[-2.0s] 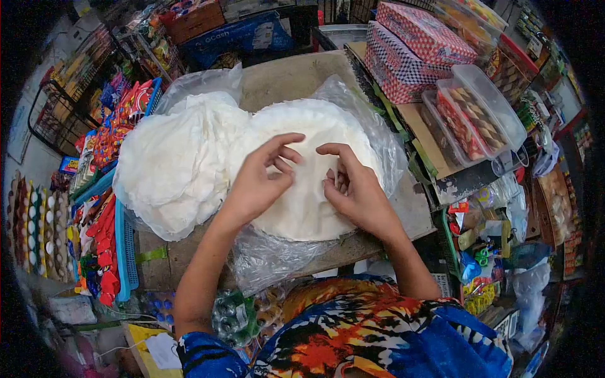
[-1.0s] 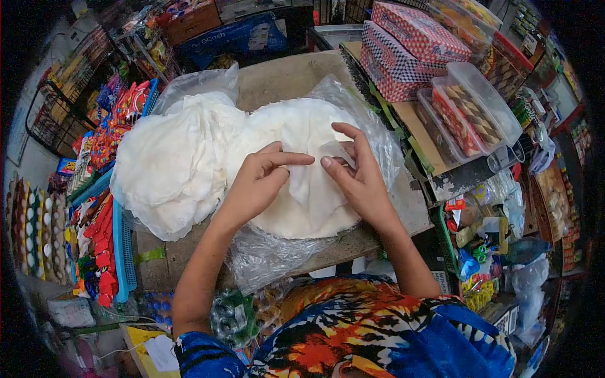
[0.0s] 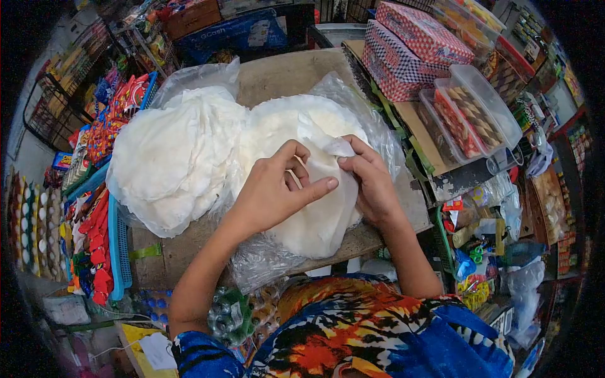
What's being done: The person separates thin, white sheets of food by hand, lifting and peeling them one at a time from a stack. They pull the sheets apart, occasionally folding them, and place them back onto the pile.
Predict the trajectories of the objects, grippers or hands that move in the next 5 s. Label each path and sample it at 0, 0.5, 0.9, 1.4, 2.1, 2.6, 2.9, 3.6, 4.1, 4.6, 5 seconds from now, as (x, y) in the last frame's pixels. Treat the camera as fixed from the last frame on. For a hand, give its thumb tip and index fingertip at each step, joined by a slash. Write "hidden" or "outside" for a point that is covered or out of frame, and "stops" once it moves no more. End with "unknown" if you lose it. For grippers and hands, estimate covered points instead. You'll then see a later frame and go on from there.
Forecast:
thin white round wrapper: (310, 203) (312, 206) (309, 190) (303, 183) (276, 167) (277, 167) (280, 170) (270, 151) (288, 170) (294, 176) (244, 123)
thin white round wrapper: (321, 200) (322, 204) (325, 194) (324, 192) (325, 181) (323, 175) (323, 178) (333, 156) (328, 171) (330, 187) (366, 135)
left hand: (331, 183)/(304, 176) (327, 186)/(321, 180) (306, 171)/(303, 176) (292, 170)/(284, 163) (247, 148)/(240, 141) (243, 155)/(250, 136) (265, 158)/(283, 121) (240, 114)/(247, 113) (271, 134)/(281, 122) (312, 177)/(311, 163) (182, 100)/(184, 99)
right hand: (343, 160)/(331, 144) (327, 159)/(321, 160) (348, 142)/(335, 145) (349, 146)/(340, 145) (370, 134)/(358, 132) (366, 143)/(356, 144) (338, 160)/(335, 154) (377, 130)/(368, 129) (364, 135)/(341, 131) (339, 160)/(338, 160) (434, 123)/(414, 111)

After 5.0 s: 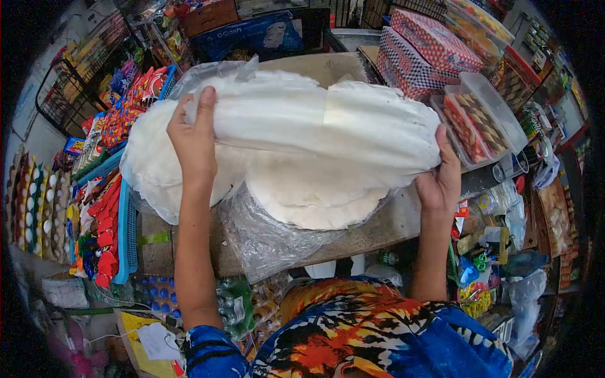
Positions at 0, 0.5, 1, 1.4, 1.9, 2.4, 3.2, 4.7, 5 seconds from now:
thin white round wrapper: (265, 115) (187, 149) (192, 168) hidden hidden hidden hidden hidden hidden
thin white round wrapper: (378, 134) (398, 136) (153, 129) (190, 151) stops
thin white round wrapper: hidden (303, 172) (303, 172) (303, 172) (323, 166) (335, 216) (337, 199) (330, 207) (329, 214)
thin white round wrapper: hidden hidden hidden hidden hidden (342, 214) (348, 195) (341, 204) (341, 209)
left hand: (207, 89)/(208, 89) (123, 127)/(112, 136) (101, 143)/(104, 138) (183, 117)/(182, 105) (310, 204)/(316, 189) (337, 208)/(338, 202) (326, 201)/(318, 197) (322, 205)/(321, 204) (326, 207)/(321, 203)
right hand: (443, 126)/(425, 114) (427, 89)/(402, 78) (172, 76)/(167, 73) (315, 126)/(306, 122) (370, 207)/(366, 202) (352, 214)/(354, 209) (355, 183)/(363, 188) (366, 183)/(375, 185) (370, 177)/(385, 183)

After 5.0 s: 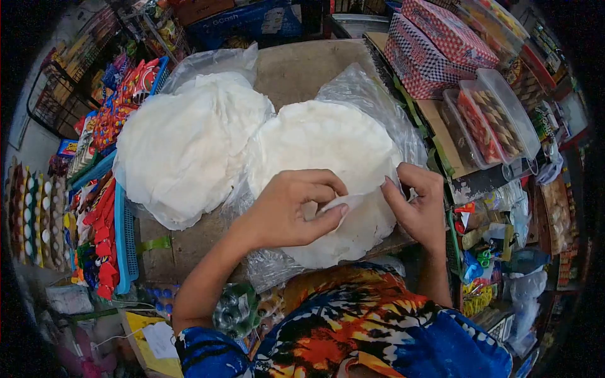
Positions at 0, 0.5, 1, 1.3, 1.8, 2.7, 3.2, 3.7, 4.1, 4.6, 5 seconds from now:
thin white round wrapper: (340, 222) (327, 227) (327, 200) (311, 160) (306, 160) (333, 193) (329, 195) (331, 215) (329, 213) (326, 218) (323, 215)
thin white round wrapper: (354, 217) (336, 227) (349, 194) (355, 152) (356, 159) (357, 193) (354, 195) (345, 217) (342, 216) (340, 220) (340, 214)
left hand: (338, 216)/(333, 211) (342, 208)/(335, 202) (299, 151)/(296, 154) (261, 119)/(256, 134) (286, 166)/(284, 148) (332, 173)/(328, 167) (316, 172)/(334, 147) (342, 190)/(355, 165) (331, 187)/(345, 174) (323, 173)/(329, 166) (307, 160)/(309, 156)
right hand: (386, 183)/(400, 188) (349, 214)/(359, 208) (395, 160)/(405, 168) (417, 151)/(427, 166) (403, 170)/(409, 173) (400, 175)/(398, 177) (381, 184)/(374, 168) (363, 197)/(354, 176) (357, 195)/(352, 182) (353, 201)/(351, 194) (360, 200)/(352, 189)

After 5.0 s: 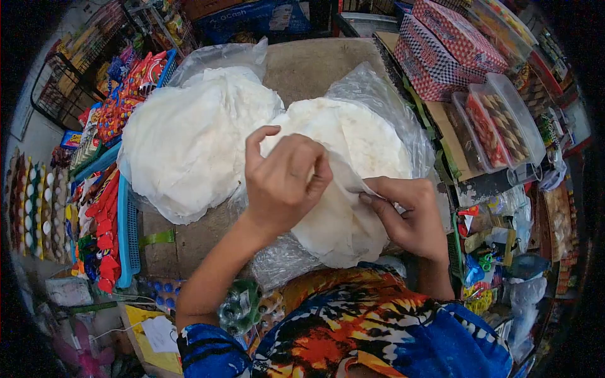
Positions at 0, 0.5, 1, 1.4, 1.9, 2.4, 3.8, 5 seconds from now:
thin white round wrapper: (333, 213) (328, 188) (342, 204) (335, 203) (335, 195) (341, 196) (331, 182) (337, 185)
thin white round wrapper: (350, 213) (357, 202) (364, 207) (356, 205) (357, 197) (364, 196) (372, 194) (374, 193)
left hand: (319, 157)/(321, 153) (273, 111)/(279, 113) (345, 172)/(346, 167) (332, 155)/(334, 158) (316, 137)/(314, 137) (344, 173)/(336, 153) (297, 131)/(290, 133) (335, 150)/(322, 153)
right hand: (370, 199)/(363, 188) (395, 194)/(390, 185) (391, 178)/(388, 160) (384, 177)/(376, 171) (390, 162)/(384, 155) (384, 168)/(379, 159) (411, 153)/(405, 149) (397, 160)/(392, 143)

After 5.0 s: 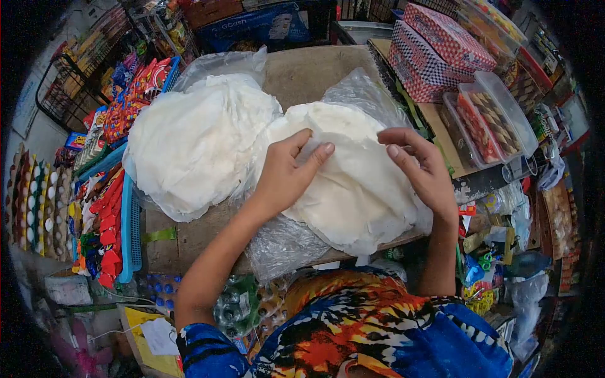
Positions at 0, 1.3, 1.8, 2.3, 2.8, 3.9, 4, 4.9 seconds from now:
thin white round wrapper: (331, 180) (311, 153) (295, 131) (258, 119) (245, 120) (223, 130) (228, 129) (231, 128)
thin white round wrapper: (367, 187) (357, 153) (367, 142) (371, 132) (369, 133) (401, 147) stops
left hand: (328, 147)/(318, 151) (276, 116)/(300, 121) (293, 122)/(289, 121) (223, 99)/(232, 97) (193, 99)/(201, 92) (163, 109)/(174, 99) (169, 107)/(182, 98) (181, 105)/(194, 94)
right hand: (387, 154)/(382, 140) (395, 115)/(397, 134) (410, 108)/(406, 120) (437, 103)/(428, 107) (445, 107)/(438, 107) (460, 113)/(451, 108) (458, 113)/(450, 108) (453, 113)/(446, 106)

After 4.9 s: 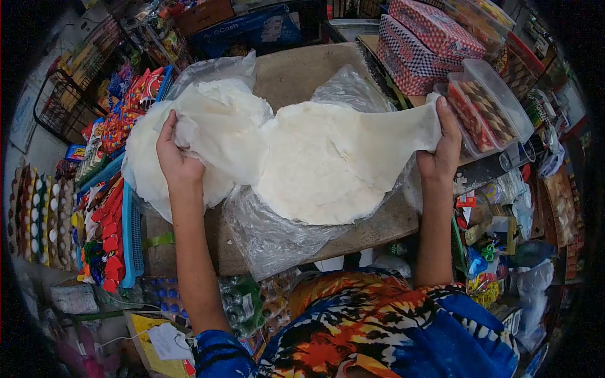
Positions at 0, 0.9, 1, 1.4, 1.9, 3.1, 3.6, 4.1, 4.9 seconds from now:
thin white round wrapper: (222, 132) (227, 134) (224, 136) (225, 131) (256, 119) hidden hidden hidden hidden
thin white round wrapper: (389, 144) (383, 146) (382, 142) (382, 140) (306, 141) (191, 156) stops
thin white round wrapper layer: (323, 166) (323, 166) (323, 166) (323, 166) (323, 166) (323, 166) (323, 166) (325, 161) (327, 150)
left hand: (173, 113)/(185, 102) (188, 110)/(203, 99) (186, 109)/(199, 98) (200, 100)/(224, 95) (255, 116)/(275, 110) (328, 223)/(340, 186) (353, 221)/(356, 206) (348, 209)/(348, 200) (326, 172)/(323, 167)
right hand: (441, 102)/(434, 96) (426, 101)/(413, 97) (421, 101)/(409, 96) (422, 101)/(410, 96) (325, 116)/(310, 107) (391, 189)/(389, 168) (393, 194)/(393, 187) (373, 217)/(368, 205) (371, 232)/(366, 218)

